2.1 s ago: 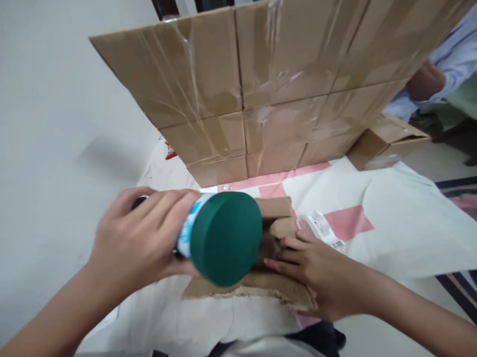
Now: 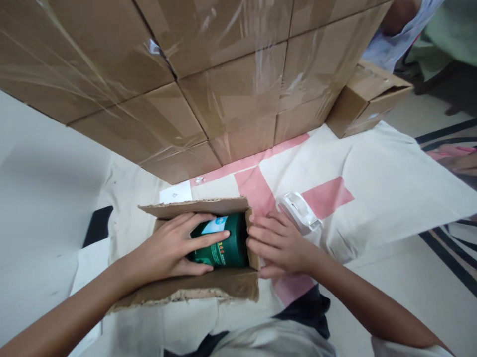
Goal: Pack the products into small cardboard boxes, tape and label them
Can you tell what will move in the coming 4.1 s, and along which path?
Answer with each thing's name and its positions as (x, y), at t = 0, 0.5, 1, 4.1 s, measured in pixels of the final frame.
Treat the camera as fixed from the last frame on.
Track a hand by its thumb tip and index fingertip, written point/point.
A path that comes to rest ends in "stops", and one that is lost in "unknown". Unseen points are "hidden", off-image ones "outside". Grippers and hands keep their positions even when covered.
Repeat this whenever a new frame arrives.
small cardboard box with ragged flaps: (195, 254) (186, 262) (191, 266) (196, 255)
green canister: (216, 241) (206, 243) (195, 242) (195, 242)
left hand: (209, 262)/(229, 236) (199, 263)/(219, 243) (158, 262)/(160, 264) (137, 262)/(156, 249)
right hand: (254, 279)/(249, 246) (242, 289)/(236, 254) (226, 313)/(248, 256) (253, 278)/(233, 237)

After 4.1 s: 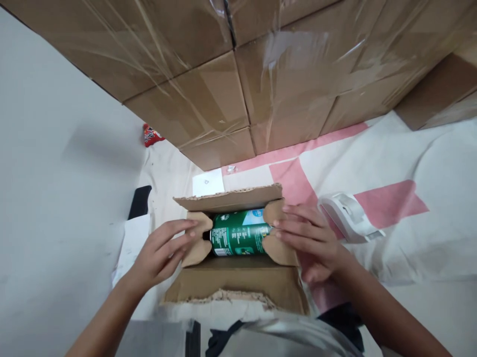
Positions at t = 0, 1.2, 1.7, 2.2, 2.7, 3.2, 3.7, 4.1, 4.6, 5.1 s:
small cardboard box with ragged flaps: (237, 248) (238, 232) (239, 233) (241, 222) (242, 222) (243, 223) (230, 224) stops
left hand: (179, 244)/(197, 235) (217, 252)/(214, 228) (232, 212)/(225, 204) (238, 212)/(236, 201) (237, 209)/(237, 196) (238, 211)/(238, 200) (217, 242)/(217, 227) (401, 266)/(368, 202) (362, 248)/(360, 201) (362, 248)/(355, 199)

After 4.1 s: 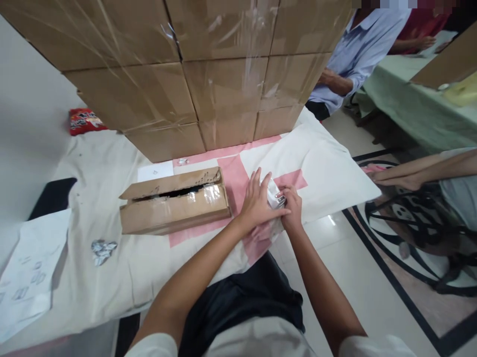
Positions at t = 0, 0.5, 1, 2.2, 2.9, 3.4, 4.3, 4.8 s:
strip of clear tape: hidden hidden hidden hidden hidden hidden (274, 207) (257, 227)
left hand: (290, 212)/(274, 175) (276, 210)/(272, 177) (276, 210)/(269, 176) (273, 203)/(263, 172) (275, 205)/(263, 172) (276, 205)/(263, 172) (272, 205)/(262, 173) (256, 233)/(256, 210)
right hand: (282, 191)/(277, 199) (282, 192)/(277, 199) (280, 193)/(280, 203) (278, 194)/(283, 208) (276, 197)/(283, 209) (278, 198)/(283, 209) (276, 201)/(279, 213) (260, 227)/(263, 238)

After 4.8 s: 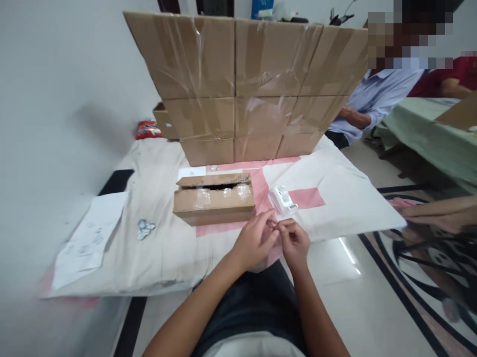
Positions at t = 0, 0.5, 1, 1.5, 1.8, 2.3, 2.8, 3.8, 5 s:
strip of clear tape: (277, 225) (216, 267) (194, 222) (213, 179) (219, 178) (225, 177) (225, 177) (227, 181) (227, 181)
left hand: (276, 230)/(278, 211) (221, 256)/(225, 258) (168, 230)/(172, 235) (198, 187)/(190, 192) (204, 194)/(194, 190) (205, 188)/(201, 180) (203, 184)/(200, 179) (203, 192)/(201, 180) (203, 186)/(201, 179)
right hand: (279, 228)/(281, 238) (228, 259)/(228, 268) (243, 208)/(242, 207) (223, 196)/(225, 179) (223, 196)/(225, 179) (223, 196)/(225, 180) (223, 196)/(225, 181) (223, 196)/(226, 181) (233, 209)/(246, 173)

